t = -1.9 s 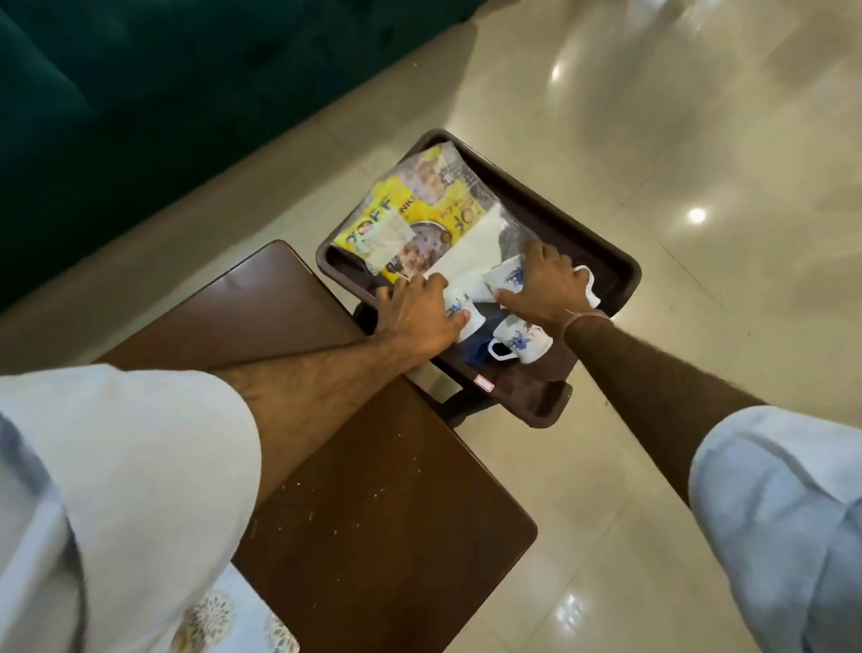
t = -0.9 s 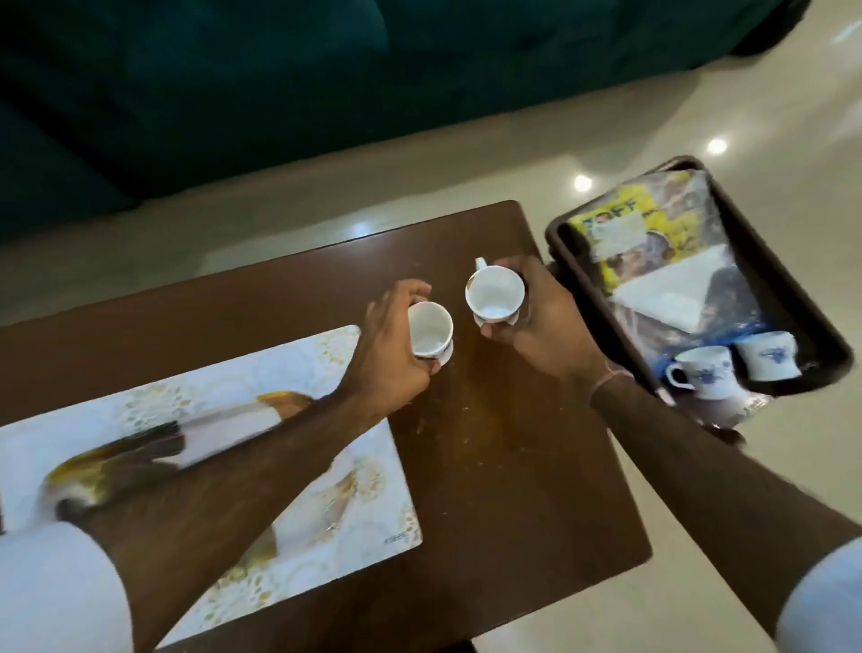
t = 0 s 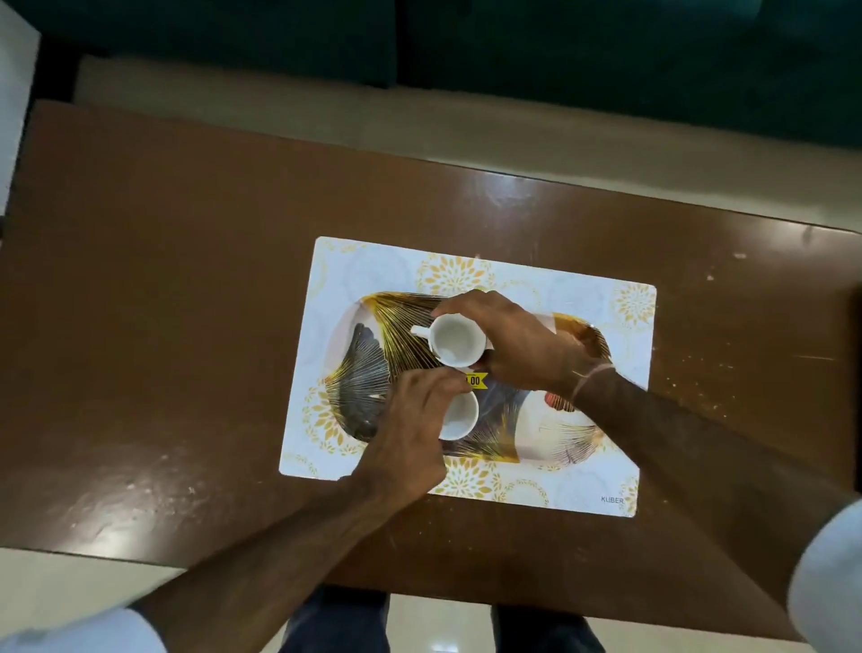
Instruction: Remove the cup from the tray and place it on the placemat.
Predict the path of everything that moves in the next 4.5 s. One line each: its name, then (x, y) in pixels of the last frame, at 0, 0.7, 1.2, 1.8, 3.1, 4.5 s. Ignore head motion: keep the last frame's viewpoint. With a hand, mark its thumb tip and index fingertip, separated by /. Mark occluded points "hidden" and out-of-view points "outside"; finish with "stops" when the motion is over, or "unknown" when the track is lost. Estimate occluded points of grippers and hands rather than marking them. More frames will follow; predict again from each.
white cup with blue flowers: outside outside outside outside outside (545, 354)
white cup with blue flowers: outside outside outside outside outside (525, 422)
left hand: (432, 443)/(465, 384) (490, 407)/(488, 360) (706, 336)/(699, 303) outside outside (539, 350)/(549, 311)
right hand: (455, 364)/(437, 314) (506, 359)/(476, 292) (729, 330)/(745, 282) outside outside (497, 442)/(563, 398)

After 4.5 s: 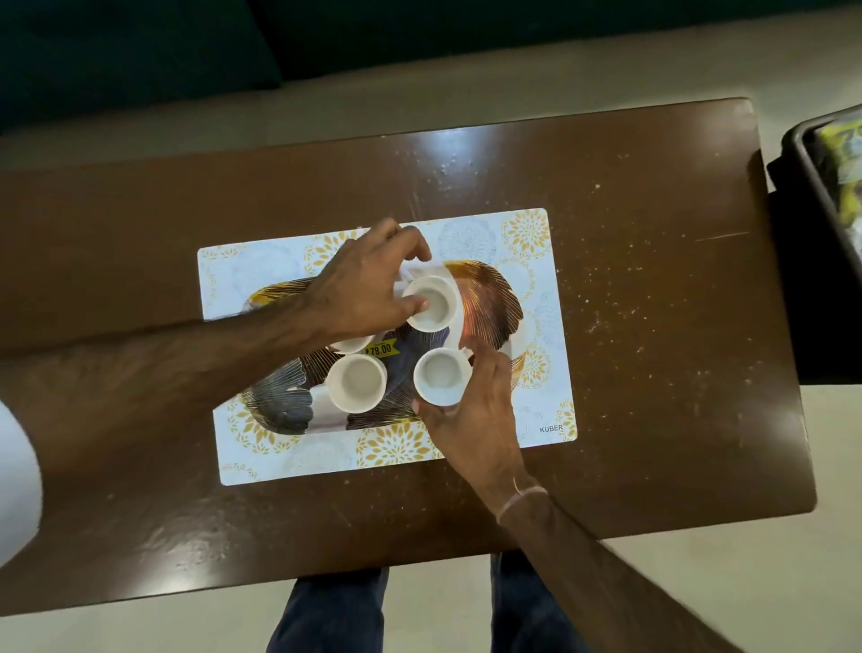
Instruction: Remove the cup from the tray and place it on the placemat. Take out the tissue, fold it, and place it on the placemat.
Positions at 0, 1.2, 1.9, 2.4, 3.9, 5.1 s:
white cup with blue flowers: (349, 341) (350, 321) (349, 321) hidden hidden (339, 323)
white cup with blue flowers: (430, 303) (402, 314) stops
white cup with blue flowers: (442, 376) (406, 374) stops
clear zip bag with blue seal: (846, 182) (846, 182) (846, 182) (846, 182) (847, 194) outside
left hand: (424, 301)/(425, 260) (357, 379)/(352, 342) (363, 332)/(355, 299) (636, 230)/(630, 214) outside (836, 312)/(861, 275)
right hand: (412, 402)/(464, 341) (408, 370)/(402, 326) (401, 338)/(404, 309) (675, 239)/(676, 228) outside (852, 313)/outside

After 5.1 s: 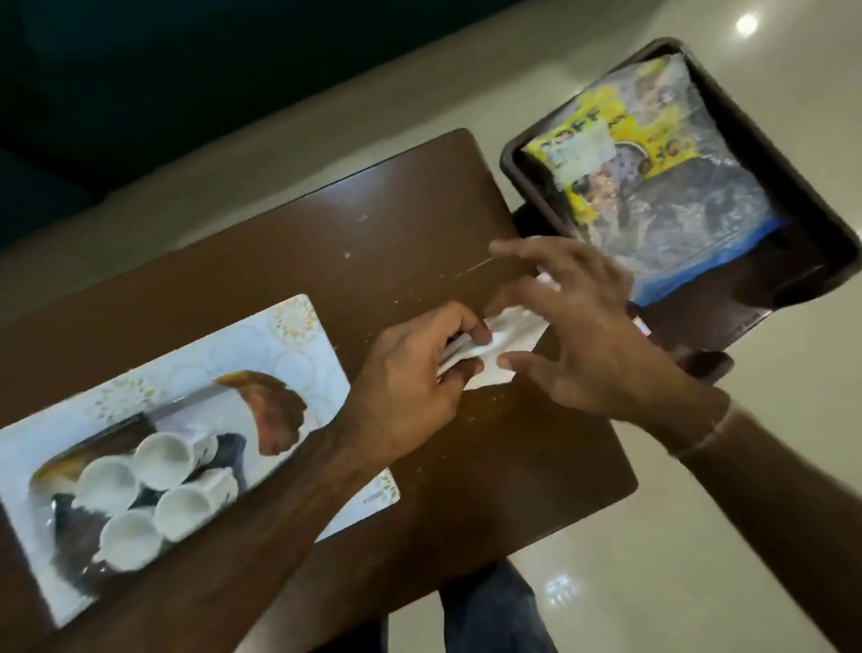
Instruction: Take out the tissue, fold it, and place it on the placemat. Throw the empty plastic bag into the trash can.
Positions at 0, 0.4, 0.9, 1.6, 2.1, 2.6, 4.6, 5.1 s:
white paper tissue: (501, 343) (310, 470) (278, 528) (268, 502) (278, 469) (291, 482) hidden (274, 443)
clear zip bag with blue seal: (656, 182) (656, 182) (656, 182) (656, 182) (656, 182) (656, 182) hidden (623, 190)
yellow Zoff soya chunks packet: (593, 159) (593, 159) (593, 159) (593, 159) (593, 159) (593, 159) (593, 159) (621, 178)
yellow Zoff soya chunks packet: (660, 118) (660, 118) (660, 118) (660, 118) (660, 118) (660, 118) (660, 118) (688, 132)
left hand: (487, 369)/(488, 335) (322, 464)/(305, 457) (269, 532)/(272, 530) (240, 517)/(220, 532) (317, 560)/(259, 504) (326, 567)/(263, 507) unknown
right hand: (504, 363)/(491, 305) (365, 445)/(312, 450) (288, 491)/(296, 478) (281, 455)/(274, 401) (290, 525)/(269, 484) (301, 465)/(294, 415) unknown

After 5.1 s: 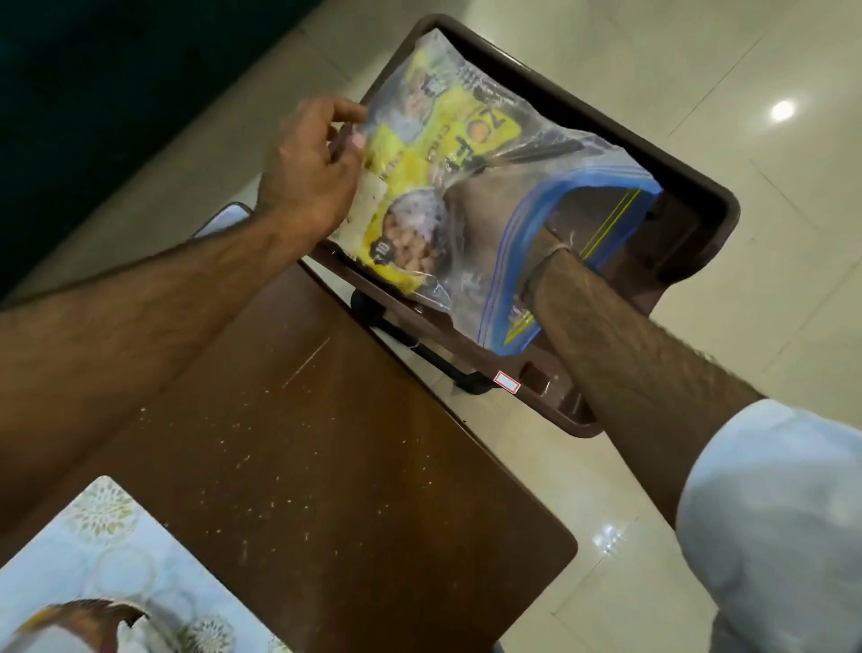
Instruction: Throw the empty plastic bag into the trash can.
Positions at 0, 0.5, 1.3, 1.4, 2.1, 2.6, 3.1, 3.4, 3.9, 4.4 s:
clear zip bag with blue seal: (478, 189) (425, 196) (346, 228) (342, 234) hidden hidden hidden hidden hidden outside
yellow Zoff soya chunks packet: (409, 225) (453, 252) (538, 325) (538, 325) (538, 325) (538, 325) hidden hidden hidden hidden
yellow Zoff soya chunks packet: (468, 128) (509, 161) (554, 240) (554, 240) (554, 240) (554, 240) hidden hidden hidden hidden
left hand: (357, 129)/(363, 115) (291, 141)/(298, 158) (321, 298)/(337, 304) (334, 290)/(337, 290) outside unknown

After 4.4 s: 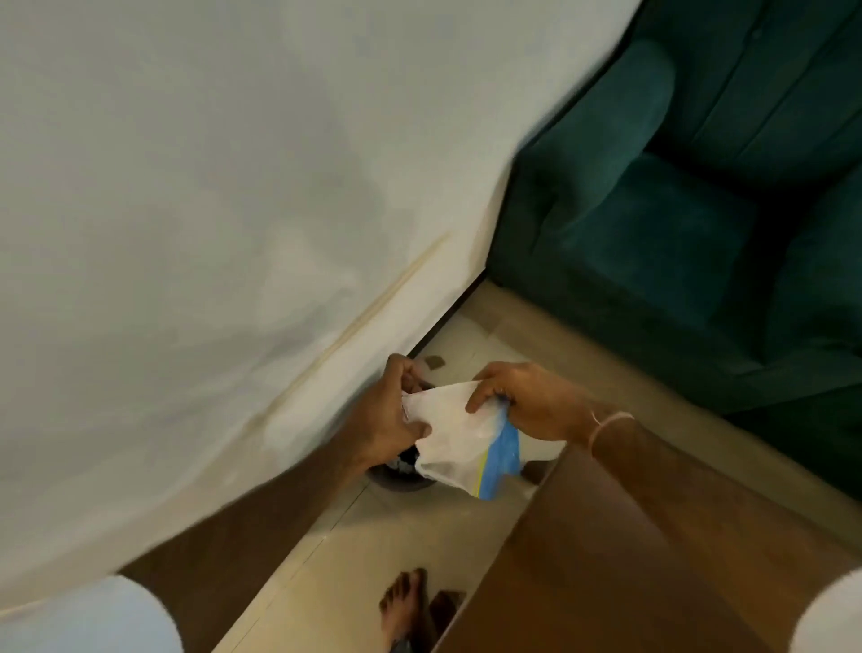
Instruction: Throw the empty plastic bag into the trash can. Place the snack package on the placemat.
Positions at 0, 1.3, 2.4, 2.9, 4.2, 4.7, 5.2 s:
clear zip bag with blue seal: (462, 438) (408, 446) (563, 636) hidden hidden hidden hidden
left hand: (428, 436)/(423, 385) (429, 582)/(425, 558) (806, 385)/(786, 314) unknown
right hand: (516, 409)/(470, 404) (414, 459)/(418, 451) outside/(842, 340) unknown

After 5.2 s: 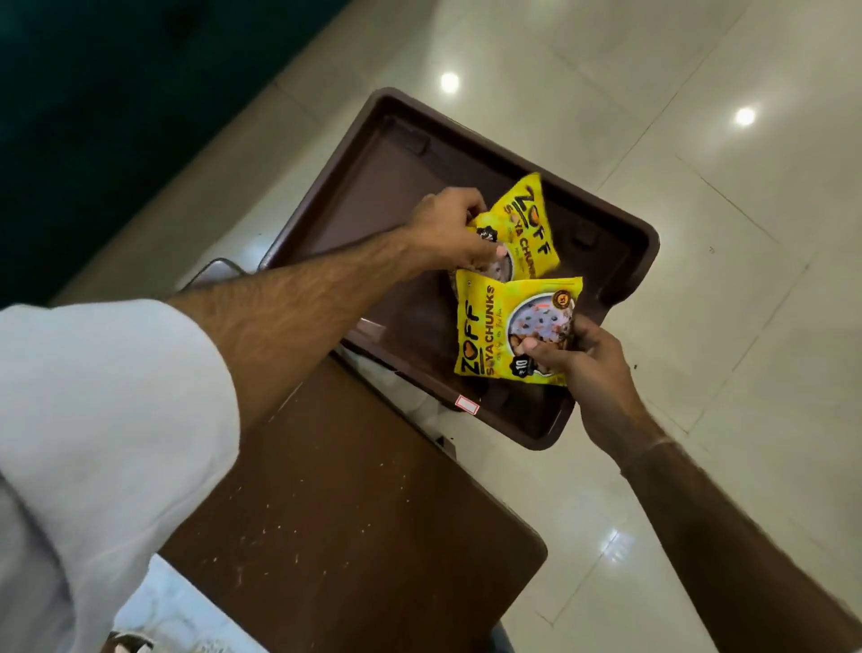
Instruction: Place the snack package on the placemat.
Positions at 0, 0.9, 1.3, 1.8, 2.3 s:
yellow Zoff soya chunks packet: (517, 329) (120, 568) outside outside outside
yellow Zoff soya chunks packet: (516, 233) outside outside outside outside
left hand: (504, 251)/(483, 229) outside outside outside outside
right hand: (522, 347)/(528, 323) (125, 595)/(157, 531) outside outside outside

